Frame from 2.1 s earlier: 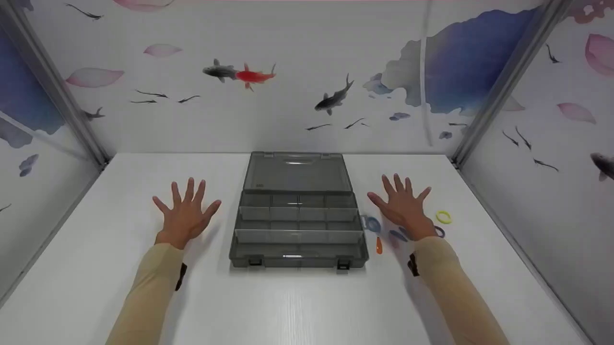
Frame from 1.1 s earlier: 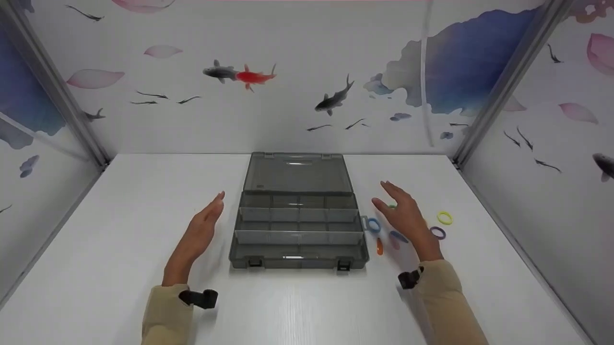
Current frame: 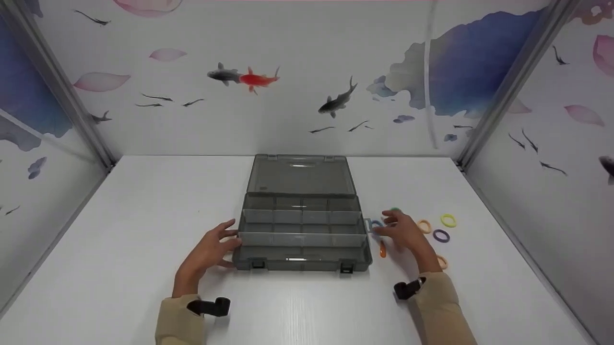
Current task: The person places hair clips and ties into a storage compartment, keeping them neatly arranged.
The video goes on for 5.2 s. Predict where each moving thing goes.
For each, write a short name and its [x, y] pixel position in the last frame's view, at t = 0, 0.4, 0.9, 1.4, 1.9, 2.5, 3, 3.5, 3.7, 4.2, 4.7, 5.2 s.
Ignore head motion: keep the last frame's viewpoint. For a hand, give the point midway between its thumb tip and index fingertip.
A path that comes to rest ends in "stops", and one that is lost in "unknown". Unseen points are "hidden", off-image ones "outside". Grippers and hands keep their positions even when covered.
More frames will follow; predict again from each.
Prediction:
blue hair tie: [376, 225] [376, 225] [376, 225] [384, 213] [377, 201] [335, 193] [290, 187] [260, 199] [258, 198] [254, 201] [256, 211] [256, 211]
right hand: [382, 221] [380, 227] [378, 227] [387, 215] [381, 204] [338, 196] [296, 191] [268, 200] [266, 201] [260, 200] [264, 190] [300, 190]

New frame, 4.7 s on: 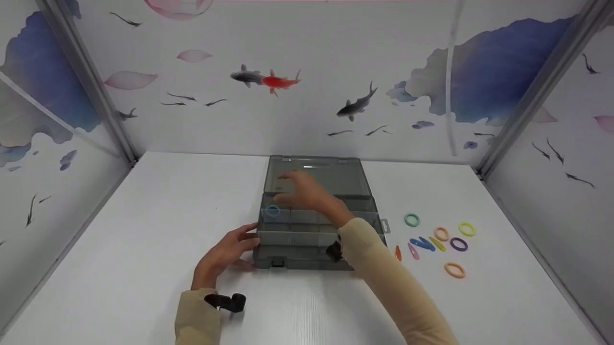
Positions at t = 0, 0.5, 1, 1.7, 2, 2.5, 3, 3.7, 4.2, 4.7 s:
green hair tie: [412, 219] [412, 219] [412, 219] [412, 219] [412, 219] [412, 219] [409, 220] [386, 192] [349, 181] [316, 182]
right hand: [282, 190] [319, 191] [368, 197] [406, 206] [409, 212] [414, 221] [413, 220] [392, 197] [355, 186] [324, 187]

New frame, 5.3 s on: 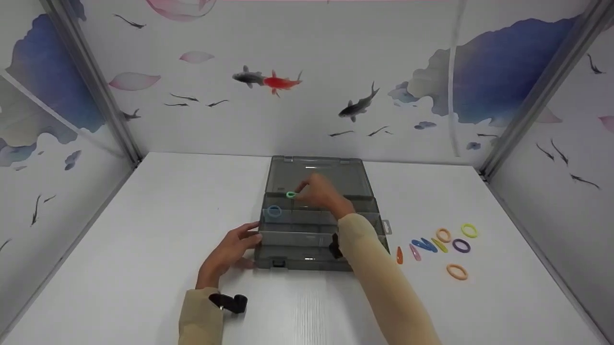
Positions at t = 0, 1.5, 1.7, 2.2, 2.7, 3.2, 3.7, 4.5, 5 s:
green hair tie: [292, 195] [289, 213] stops
orange hair tie: [457, 271] [457, 271] [457, 271] [457, 271] [457, 271] [457, 271] [457, 271] [455, 265] [444, 241]
right hand: [301, 198] [305, 185] [317, 190] [366, 194] [406, 207] [441, 233] [456, 262] [456, 268] [443, 242]

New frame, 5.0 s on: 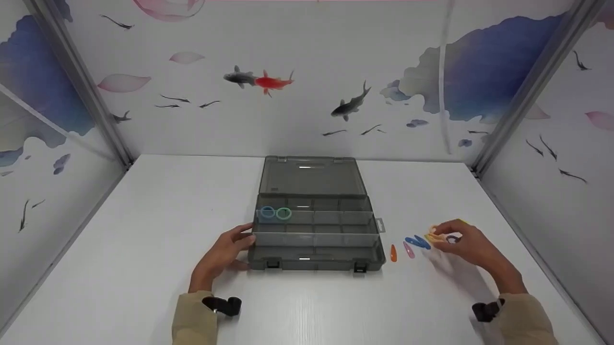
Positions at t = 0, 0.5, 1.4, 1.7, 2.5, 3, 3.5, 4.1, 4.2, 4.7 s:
orange hair tie: [436, 238] [411, 223] [343, 202] [325, 208] [301, 199] [302, 211] stops
right hand: [436, 239] [412, 224] [348, 206] [330, 211] [305, 202] [309, 194] [335, 195] [384, 200] [392, 202] [424, 207]

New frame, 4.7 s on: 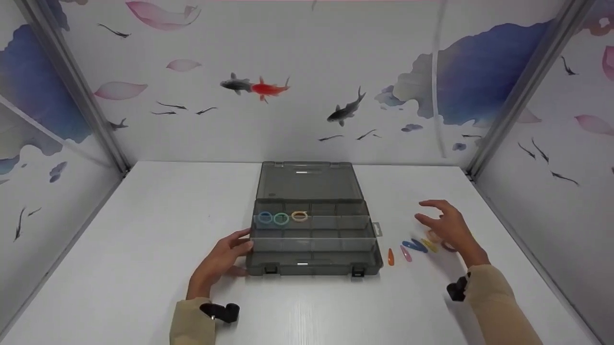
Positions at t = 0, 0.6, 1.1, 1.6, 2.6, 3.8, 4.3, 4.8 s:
yellow hair tie: [457, 230] [457, 230] [457, 230] [457, 228] [451, 226] [407, 180] [366, 168] [340, 177]
right hand: [420, 211] [457, 221] [464, 228] [459, 228] [456, 226] [409, 182] [370, 172] [343, 180]

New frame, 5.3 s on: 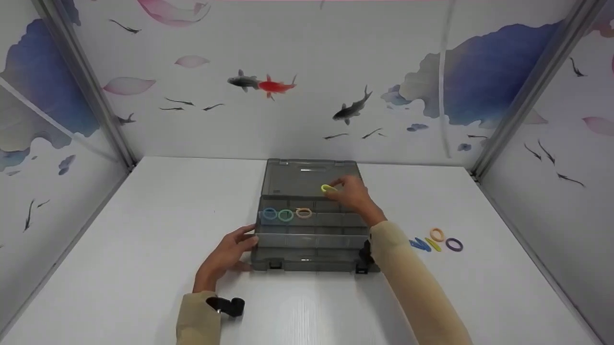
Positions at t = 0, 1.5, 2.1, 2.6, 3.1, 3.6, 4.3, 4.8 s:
yellow hair tie: [328, 189] [320, 213] stops
right hand: [332, 191] [344, 191] [411, 193] [457, 197] [463, 223] [457, 238] [452, 244] [452, 247]

